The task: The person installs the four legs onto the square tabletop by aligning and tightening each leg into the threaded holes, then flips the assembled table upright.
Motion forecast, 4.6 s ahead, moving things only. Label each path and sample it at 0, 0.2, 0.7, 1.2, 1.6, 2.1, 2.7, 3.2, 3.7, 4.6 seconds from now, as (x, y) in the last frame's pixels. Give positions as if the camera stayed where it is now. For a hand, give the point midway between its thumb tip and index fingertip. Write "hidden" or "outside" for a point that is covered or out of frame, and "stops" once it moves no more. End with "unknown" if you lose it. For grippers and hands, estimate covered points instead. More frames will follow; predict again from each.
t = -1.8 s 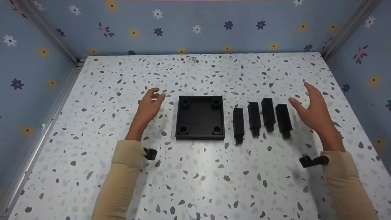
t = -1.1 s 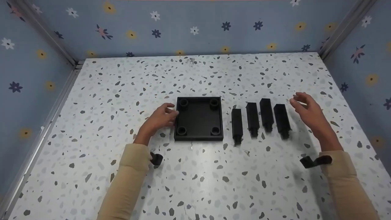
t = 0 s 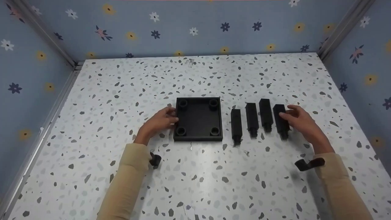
black square table leg: (281, 120) (281, 120) (283, 120) (285, 119) (286, 119) (291, 114) (283, 111) (270, 103) (254, 97) (223, 93)
right hand: (279, 106) (278, 107) (279, 108) (281, 107) (283, 107) (289, 102) (282, 97) (270, 90) (255, 84) (224, 82)

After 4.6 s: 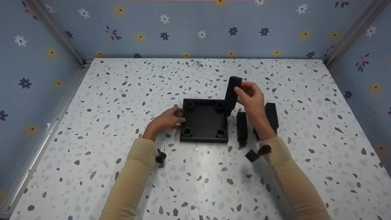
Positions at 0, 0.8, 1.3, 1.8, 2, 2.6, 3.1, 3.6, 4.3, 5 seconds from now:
black square table leg: (232, 95) (209, 94) (199, 92) (194, 92) (193, 91) (190, 92) (188, 94) stops
right hand: (232, 84) (207, 83) (198, 83) (193, 82) (192, 82) (188, 82) (186, 85) (188, 87) (185, 79) (184, 80)

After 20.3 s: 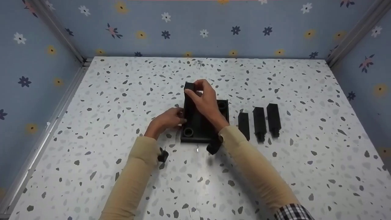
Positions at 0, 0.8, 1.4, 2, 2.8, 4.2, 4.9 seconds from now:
right hand: (185, 85) (186, 84) (186, 85) (187, 84) (208, 86) (256, 94) (271, 98)

